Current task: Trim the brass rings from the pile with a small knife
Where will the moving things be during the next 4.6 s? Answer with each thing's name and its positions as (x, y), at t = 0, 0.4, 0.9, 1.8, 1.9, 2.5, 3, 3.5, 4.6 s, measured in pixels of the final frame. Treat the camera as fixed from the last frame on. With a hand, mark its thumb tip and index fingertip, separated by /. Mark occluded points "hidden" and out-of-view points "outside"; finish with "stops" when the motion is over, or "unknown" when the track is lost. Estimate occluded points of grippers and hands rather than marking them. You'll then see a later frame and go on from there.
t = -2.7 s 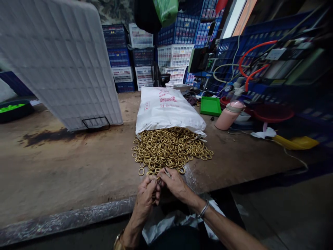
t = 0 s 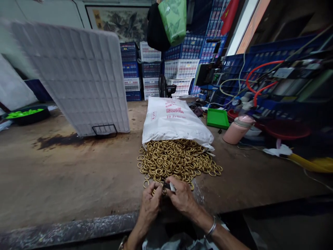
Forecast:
small knife with white-wrapped handle: (171, 186) (175, 181) (178, 187) (178, 188) (177, 190) (177, 188) (177, 192) (171, 197) (173, 190)
handful of brass rings: (154, 193) (157, 193) (166, 199) (166, 203) (166, 201) (166, 203) (163, 205) (163, 203) (149, 215)
right hand: (168, 188)/(166, 186) (168, 181)/(170, 191) (169, 184)/(171, 191) (170, 185)/(170, 193) (168, 187)/(169, 194) (169, 185)/(171, 195) (172, 191)/(172, 197) (178, 205)/(169, 200) (175, 192)/(173, 188)

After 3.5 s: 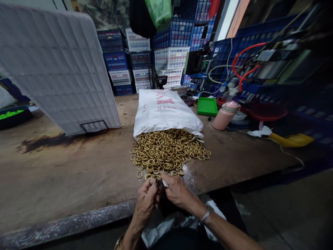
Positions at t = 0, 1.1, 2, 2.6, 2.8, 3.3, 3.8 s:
small knife with white-wrapped handle: (163, 183) (165, 177) (168, 178) (171, 176) (166, 182) (164, 183) (173, 175)
handful of brass rings: (155, 189) (141, 201) (152, 190) (159, 186) (158, 186) (154, 187) (163, 227)
left hand: (158, 182)/(157, 190) (145, 186)/(147, 185) (160, 183)/(161, 185) (160, 179)/(161, 186) (159, 179)/(160, 186) (159, 181)/(159, 187) (168, 212)/(167, 222)
right hand: (170, 189)/(161, 186) (167, 179)/(165, 175) (162, 178)/(164, 182) (165, 173)/(166, 180) (169, 186)/(163, 183) (171, 190)/(162, 183) (177, 179)/(173, 177)

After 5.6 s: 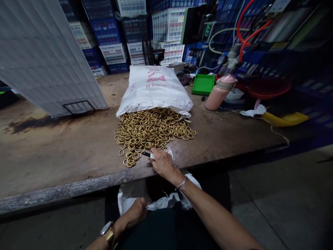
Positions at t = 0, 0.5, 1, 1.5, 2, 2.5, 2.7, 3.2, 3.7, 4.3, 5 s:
small knife with white-wrapped handle: (151, 156) (152, 155) (151, 159) (160, 151) (158, 157) (157, 163) (153, 166) (161, 156) (158, 154) (161, 154) (158, 155)
handful of brass rings: hidden hidden hidden (150, 158) (149, 162) (148, 163) (146, 165) (148, 169) (139, 171) (149, 164) (148, 162)
right hand: (153, 158)/(151, 155) (155, 157)/(151, 155) (153, 162)/(149, 156) (153, 156)/(153, 157) (151, 159)/(152, 162) (156, 163)/(152, 166) (158, 170)/(152, 168) (164, 161)/(160, 157) (162, 157)/(158, 154) (152, 158)/(153, 160) (151, 156)/(152, 163)

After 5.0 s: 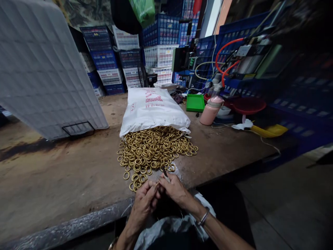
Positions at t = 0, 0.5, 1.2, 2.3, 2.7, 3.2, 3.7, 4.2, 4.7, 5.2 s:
small knife with white-wrapped handle: (166, 176) (160, 187) (174, 166) (162, 177) (161, 180) (158, 188) (157, 188) (151, 173) (152, 168) (153, 178)
handful of brass rings: (157, 185) (154, 187) (150, 200) (152, 186) (153, 187) (150, 189) (148, 192) (138, 207) (136, 203) (142, 183)
left hand: (156, 184)/(158, 194) (156, 184)/(155, 190) (154, 187)/(155, 183) (155, 184)/(156, 190) (152, 185)/(154, 194) (151, 185)/(151, 190) (151, 189)/(151, 198) (141, 191)/(145, 191) (140, 188)/(142, 191) (149, 180)/(149, 180)
right hand: (160, 178)/(161, 185) (166, 191)/(159, 188) (176, 168)/(174, 164) (155, 178)/(157, 187) (155, 180)/(155, 186) (162, 194)/(156, 192) (163, 192)/(157, 191) (154, 177)/(153, 172) (154, 172)/(153, 169) (157, 182)/(151, 179)

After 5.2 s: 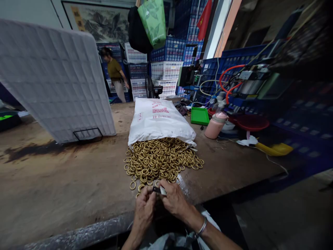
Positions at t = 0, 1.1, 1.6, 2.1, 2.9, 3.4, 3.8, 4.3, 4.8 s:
small knife with white-wrapped handle: (161, 190) (167, 180) (167, 185) (158, 188) (145, 192) (148, 191) (157, 181) (167, 182) (171, 187)
handful of brass rings: (150, 194) (158, 188) (157, 187) (156, 189) (118, 201) (128, 194) (131, 192) (158, 195) (160, 195)
left hand: (157, 191)/(157, 192) (159, 185)/(159, 193) (156, 184)/(155, 190) (156, 188)/(155, 196) (120, 186)/(124, 183) (132, 182)/(132, 183) (138, 185)/(139, 183) (158, 195)/(162, 191) (166, 187)/(166, 190)
right hand: (164, 194)/(158, 191) (160, 180)/(161, 187) (162, 185)/(160, 189) unknown

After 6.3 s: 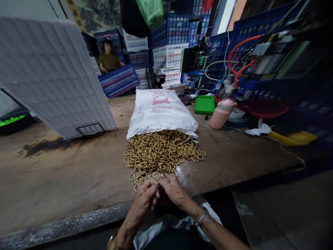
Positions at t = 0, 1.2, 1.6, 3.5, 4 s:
small knife with white-wrapped handle: (165, 178) (158, 182) (143, 190) (161, 172) (164, 167)
handful of brass rings: (157, 186) (123, 201) (112, 204) (151, 177) (151, 176)
left hand: (157, 183)/(157, 189) (127, 187)/(128, 193) (114, 191)/(117, 188) (152, 167)/(151, 170) (155, 171)/(157, 175)
right hand: (159, 178)/(161, 186) (164, 188)/(156, 184) (147, 194)/(142, 182) (155, 171)/(155, 176) (158, 167)/(159, 171)

